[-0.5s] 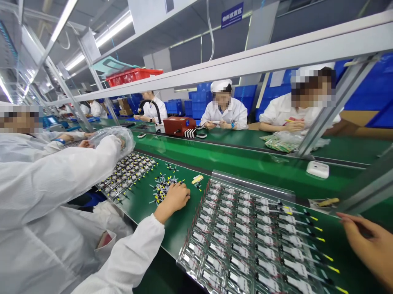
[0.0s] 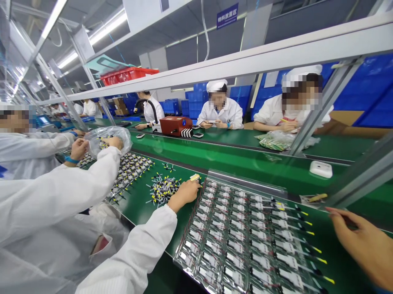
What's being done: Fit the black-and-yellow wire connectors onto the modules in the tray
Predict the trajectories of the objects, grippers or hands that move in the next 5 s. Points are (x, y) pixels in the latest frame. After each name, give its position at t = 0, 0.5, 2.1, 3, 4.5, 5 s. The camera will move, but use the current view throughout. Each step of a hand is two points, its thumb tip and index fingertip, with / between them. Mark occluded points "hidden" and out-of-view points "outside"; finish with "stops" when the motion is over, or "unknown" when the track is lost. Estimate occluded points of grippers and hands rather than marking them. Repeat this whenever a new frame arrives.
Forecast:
black-and-yellow wire connector: hidden hidden hidden (243, 218) (288, 205) (277, 208)
left hand: (197, 189)/(201, 190) (174, 218)/(181, 213) (170, 176)/(173, 174) (248, 218)/(240, 233) (250, 206)/(268, 215) (259, 211)/(265, 210)
right hand: (332, 213)/(328, 215) (332, 214)/(327, 214) (329, 217)/(325, 217) (255, 228)/(237, 213) (289, 204)/(291, 205) (281, 208)/(278, 208)

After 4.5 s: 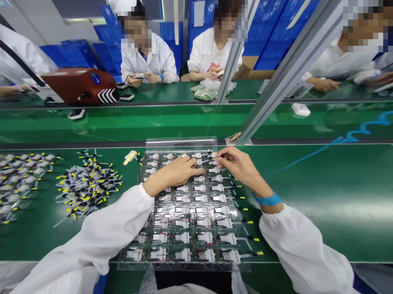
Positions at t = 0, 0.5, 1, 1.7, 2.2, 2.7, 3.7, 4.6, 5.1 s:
clear plastic tray of modules: (184, 200) (184, 200) (184, 200) (184, 200) (184, 200) (184, 200) (184, 200) (182, 199) (195, 201)
black-and-yellow wire connector: (215, 158) (207, 165) (204, 166) (203, 167) (202, 167) (203, 167) (221, 165) stops
left hand: (188, 171)/(203, 172) (196, 172)/(200, 168) (199, 170)/(199, 166) (199, 172)/(200, 167) (200, 171)/(199, 168) (198, 171)/(199, 168) (127, 165)/(129, 159) (129, 187)/(134, 175) (131, 173)/(135, 166)
right hand: (216, 158)/(217, 158) (210, 163)/(209, 164) (206, 166)/(205, 167) (205, 168)/(203, 169) (205, 167)/(202, 170) (204, 169)/(202, 170) (218, 156)/(218, 157) (262, 193)/(249, 189) (273, 198)/(254, 191)

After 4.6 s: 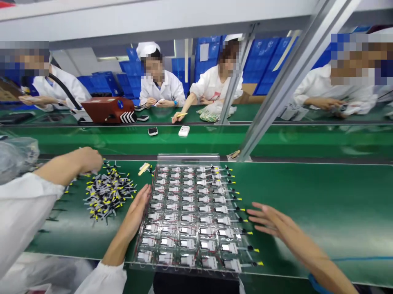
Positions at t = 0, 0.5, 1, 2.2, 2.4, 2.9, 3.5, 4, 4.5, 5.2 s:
clear plastic tray of modules: (189, 208) (201, 212) (200, 206) stops
black-and-yellow wire connector: hidden hidden hidden hidden (161, 170) (222, 176) (233, 183) (226, 185) (223, 183) (222, 183)
left hand: (146, 192)/(148, 184) (148, 181)/(150, 175) (130, 169)/(139, 163) (140, 179)/(141, 179) (159, 173)/(164, 171) (224, 181)/(222, 178) (211, 189)/(224, 189) (215, 189)/(217, 190) (218, 189)/(219, 185) (219, 190)/(222, 186)
right hand: (260, 203)/(250, 202) (271, 209)/(256, 204) (262, 199)/(248, 193) (278, 200)/(266, 200) (288, 191)/(282, 188) (222, 179)/(219, 179) (235, 184)/(235, 184) (227, 186)/(226, 187) (225, 186)/(223, 187) (224, 187)/(223, 188)

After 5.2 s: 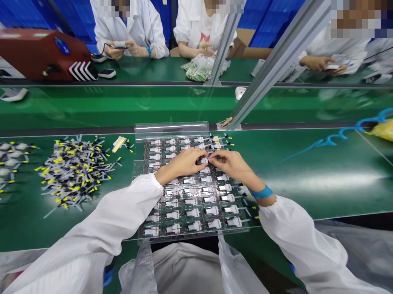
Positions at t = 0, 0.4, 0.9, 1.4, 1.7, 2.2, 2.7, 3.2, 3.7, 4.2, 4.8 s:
black-and-yellow wire connector: hidden hidden hidden hidden hidden hidden hidden (190, 164) (221, 169) (226, 167) (220, 163)
left hand: (206, 164)/(208, 159) (204, 164)/(207, 159) (205, 164)/(206, 160) (205, 164)/(207, 162) (205, 164)/(207, 161) (206, 169)/(207, 162) (120, 155)/(128, 149) (186, 167)/(187, 164) (221, 178)/(219, 172) (200, 170)/(207, 172) (207, 174)/(208, 169)
right hand: (211, 160)/(209, 161) (211, 159)/(210, 161) (211, 159)/(210, 161) (211, 161)/(209, 162) (210, 160)/(208, 162) (211, 162)/(208, 161) (228, 166)/(225, 164) (220, 175)/(212, 166) (221, 174)/(217, 175) (227, 167)/(225, 168) (220, 164)/(217, 164)

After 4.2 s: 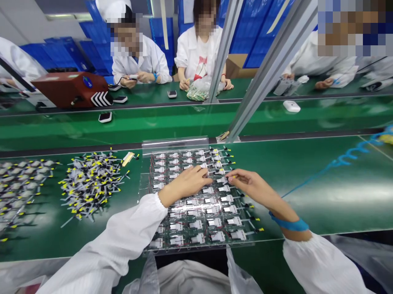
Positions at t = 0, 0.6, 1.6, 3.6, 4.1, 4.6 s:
black-and-yellow wire connector: (226, 177) (220, 174) (212, 179) (219, 173) stops
black-and-yellow wire connector: hidden hidden hidden (126, 177) (211, 192) (234, 189)
left hand: (203, 181)/(210, 183) (209, 185)/(210, 180) (209, 185)/(208, 181) (126, 182)/(125, 178) (208, 197)/(207, 199) (207, 192)/(207, 192)
right hand: (227, 178)/(226, 179) (220, 175)/(219, 175) (214, 179)/(212, 181) (250, 186)/(248, 181) (213, 194)/(206, 191) (232, 188)/(231, 187)

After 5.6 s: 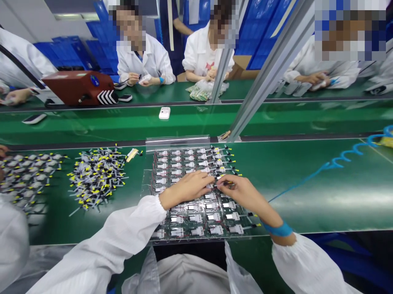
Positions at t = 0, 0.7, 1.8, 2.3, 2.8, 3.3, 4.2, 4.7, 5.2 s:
left hand: (210, 189)/(211, 185) (211, 190)/(210, 186) (210, 190)/(209, 187) (210, 190)/(209, 187) (212, 195)/(211, 187) (135, 159)/(141, 154) (120, 177)/(122, 173) (121, 175)/(124, 172) (123, 173)/(127, 169)
right hand: (218, 185)/(217, 187) (217, 185)/(215, 187) (216, 187)/(214, 189) (216, 187)/(215, 190) (220, 187)/(216, 181) (237, 189)/(234, 186) (243, 188)/(239, 186) (252, 183)/(247, 182) (238, 182)/(232, 181)

